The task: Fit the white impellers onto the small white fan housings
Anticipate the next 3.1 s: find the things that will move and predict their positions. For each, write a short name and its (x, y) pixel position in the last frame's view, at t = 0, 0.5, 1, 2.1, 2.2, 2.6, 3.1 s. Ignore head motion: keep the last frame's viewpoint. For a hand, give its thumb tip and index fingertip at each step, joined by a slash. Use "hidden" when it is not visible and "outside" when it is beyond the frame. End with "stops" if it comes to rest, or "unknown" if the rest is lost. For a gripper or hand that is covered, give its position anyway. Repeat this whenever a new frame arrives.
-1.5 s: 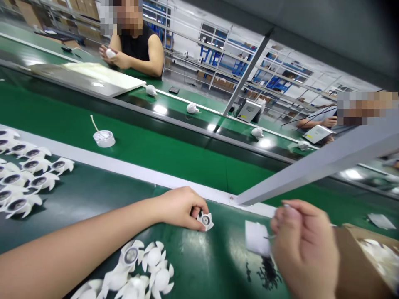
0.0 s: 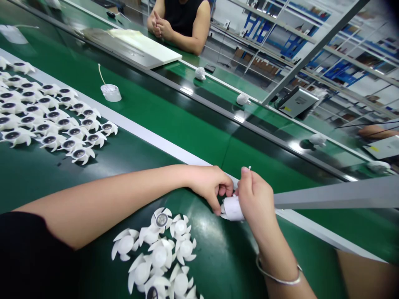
white fan housing with wire: (233, 208) hidden hidden (269, 177) stops
white impeller: (185, 248) (185, 248) (185, 248) hidden hidden (244, 232) (248, 234)
white impeller with dark hub: (153, 292) (153, 292) (153, 292) (194, 281) (202, 291) (209, 290) (209, 290)
left hand: (218, 216)/(228, 198) (222, 218)/(224, 198) (219, 215)/(221, 198) outside/(221, 246) outside/(227, 245) (245, 242)/(246, 233) (241, 242)/(253, 242)
right hand: (243, 168)/(239, 186) (230, 174)/(231, 188) (228, 171)/(225, 182) outside/(222, 282) outside/(232, 275) (257, 285)/(293, 266) (258, 278)/(296, 261)

